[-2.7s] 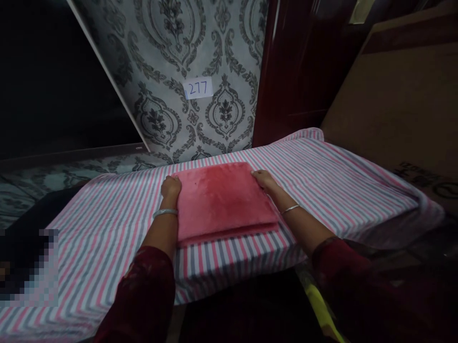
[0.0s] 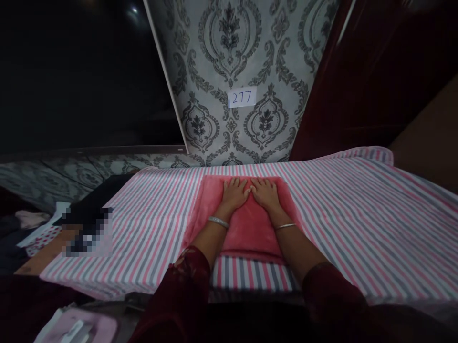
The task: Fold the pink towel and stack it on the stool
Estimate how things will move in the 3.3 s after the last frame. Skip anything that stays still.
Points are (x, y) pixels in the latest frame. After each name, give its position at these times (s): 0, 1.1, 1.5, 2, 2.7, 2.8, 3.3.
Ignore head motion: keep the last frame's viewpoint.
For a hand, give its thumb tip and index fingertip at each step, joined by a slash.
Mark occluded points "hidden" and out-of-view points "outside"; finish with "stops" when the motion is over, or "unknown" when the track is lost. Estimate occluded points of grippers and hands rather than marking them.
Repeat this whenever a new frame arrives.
left hand: (248, 189)/(245, 180) (219, 183)/(215, 177) (219, 182)/(216, 177) (236, 199)/(234, 185) (207, 246)/(207, 222) (201, 246)/(205, 224) (189, 237)/(199, 220)
right hand: (252, 186)/(252, 179) (227, 189)/(228, 181) (272, 189)/(276, 182) (262, 201)/(263, 189) (286, 253)/(285, 226) (289, 258)/(289, 229) (303, 255)/(288, 225)

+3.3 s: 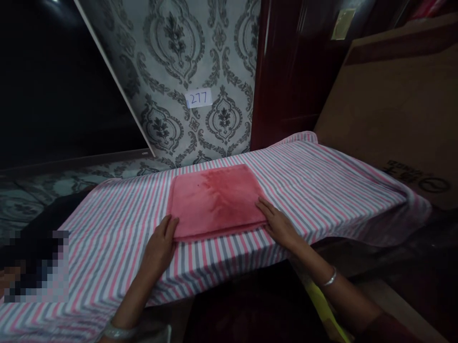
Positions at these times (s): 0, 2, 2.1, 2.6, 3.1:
folded pink towel: (215, 201) (222, 215) (222, 215) (221, 215) (227, 198)
left hand: (169, 238)/(177, 219) (168, 193)/(170, 198) (169, 197)/(169, 199) (178, 200)/(171, 198) (183, 212)/(171, 199)
right hand: (269, 223)/(254, 202) (259, 179)/(251, 183) (261, 185)/(253, 186) (257, 193)/(256, 180) (252, 154)/(245, 139)

